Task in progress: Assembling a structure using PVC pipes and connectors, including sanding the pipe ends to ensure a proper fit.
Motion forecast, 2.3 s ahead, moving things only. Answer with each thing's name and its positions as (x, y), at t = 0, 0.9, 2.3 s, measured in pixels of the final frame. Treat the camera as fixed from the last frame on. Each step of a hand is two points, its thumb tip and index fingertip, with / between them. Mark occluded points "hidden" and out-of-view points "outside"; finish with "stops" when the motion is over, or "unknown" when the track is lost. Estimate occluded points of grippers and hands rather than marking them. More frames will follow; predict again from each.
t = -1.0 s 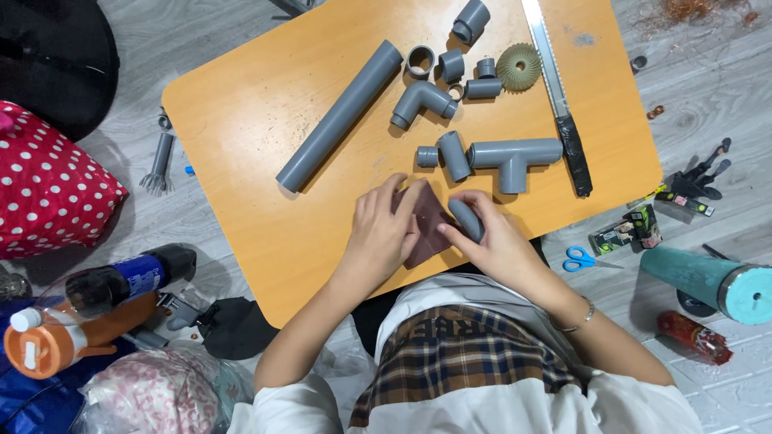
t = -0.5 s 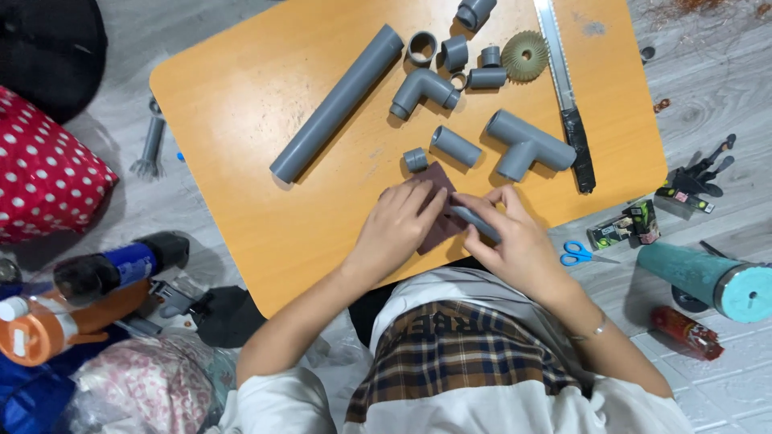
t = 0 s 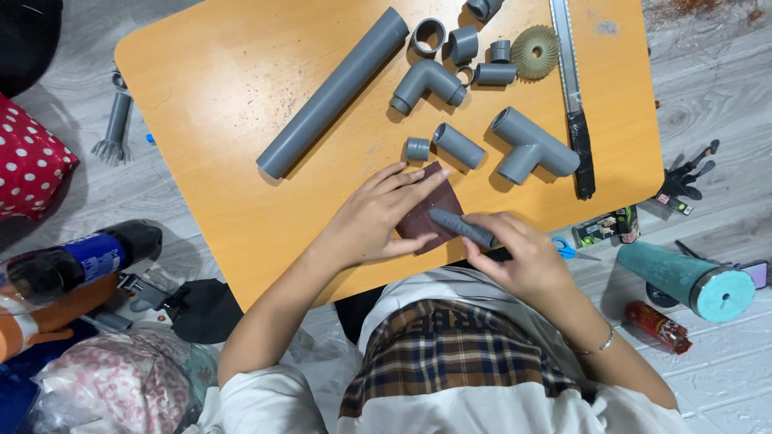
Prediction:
slim gray PVC piece: (462, 228) (441, 217) (441, 216)
small gray threaded PVC adapter: (417, 149) (427, 137) (424, 135)
left hand: (434, 231)/(444, 170) (429, 241)/(423, 151) (430, 242)/(426, 146)
right hand: (469, 241)/(466, 219) (448, 230)/(447, 209) (445, 230)/(443, 206)

